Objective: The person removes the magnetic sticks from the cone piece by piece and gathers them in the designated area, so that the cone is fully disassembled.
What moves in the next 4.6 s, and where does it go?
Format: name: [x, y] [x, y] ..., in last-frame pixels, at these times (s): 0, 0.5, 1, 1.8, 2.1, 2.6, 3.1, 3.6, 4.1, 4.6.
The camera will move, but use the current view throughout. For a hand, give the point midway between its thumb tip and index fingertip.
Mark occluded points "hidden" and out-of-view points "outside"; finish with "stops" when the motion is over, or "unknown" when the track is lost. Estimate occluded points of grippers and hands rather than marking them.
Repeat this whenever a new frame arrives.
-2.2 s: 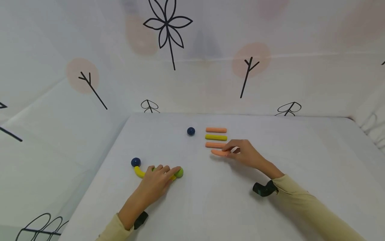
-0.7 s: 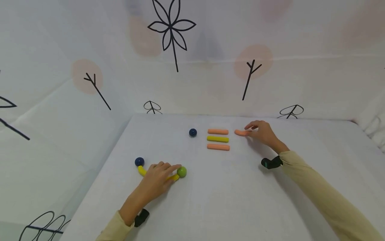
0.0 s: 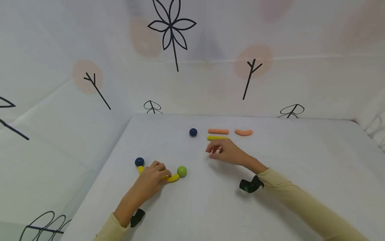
green magnetic ball: [182, 171] [181, 171] [182, 171] [190, 156] [190, 147] [182, 132] [182, 129] [182, 134] stops
right hand: [214, 154] [187, 170] [185, 173] [194, 157] [193, 148] [186, 132] [186, 130] [186, 130] [191, 137] [187, 163]

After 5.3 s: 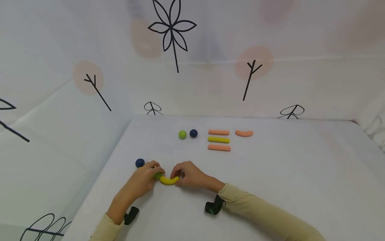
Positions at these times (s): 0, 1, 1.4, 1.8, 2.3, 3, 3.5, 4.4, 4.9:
curved yellow magnetic stick: [169, 181] [198, 175] [217, 168] [234, 161] [246, 150] [246, 142] stops
green magnetic ball: [158, 175] [163, 176] [163, 176] [163, 176] [163, 176] [163, 176] [163, 176] [173, 176] [176, 176]
dark blue magnetic ball: [140, 163] [142, 167] [142, 168] [142, 167] [142, 167] [142, 168] [142, 167] [151, 170] hidden
left hand: [165, 178] [169, 176] [168, 176] [168, 176] [168, 176] [168, 176] [169, 176] [180, 176] [170, 178]
right hand: [178, 182] [208, 175] [228, 169] [245, 162] [257, 151] [257, 143] [258, 142] [235, 152] [210, 166]

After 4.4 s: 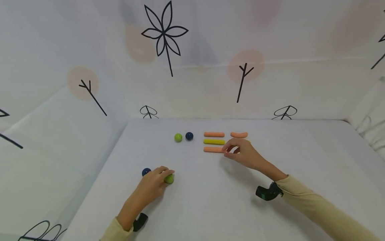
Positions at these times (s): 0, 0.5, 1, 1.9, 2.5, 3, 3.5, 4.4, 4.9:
green magnetic ball: [169, 179] [171, 178] [174, 179] [179, 178] [185, 163] [186, 153] [187, 148] stops
left hand: [175, 179] [166, 181] [165, 185] [165, 184] [165, 184] [165, 184] [165, 183] [165, 183] [161, 179]
right hand: [229, 153] [205, 167] [181, 178] [181, 178] [189, 164] [190, 154] [191, 149] [190, 146] [178, 171]

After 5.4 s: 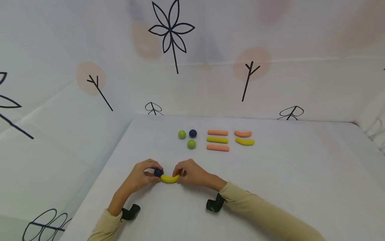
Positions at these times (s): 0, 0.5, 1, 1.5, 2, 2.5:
curved yellow magnetic stick: [170, 179] [180, 178] [201, 171] [220, 163] [237, 155] [246, 152]
dark blue magnetic ball: [158, 172] [161, 172] [165, 161] [172, 152] [178, 146] [181, 143]
left hand: [166, 176] [168, 173] [171, 162] [179, 152] [183, 145] [187, 143]
right hand: [180, 180] [190, 177] [211, 171] [231, 164] [249, 156] [257, 153]

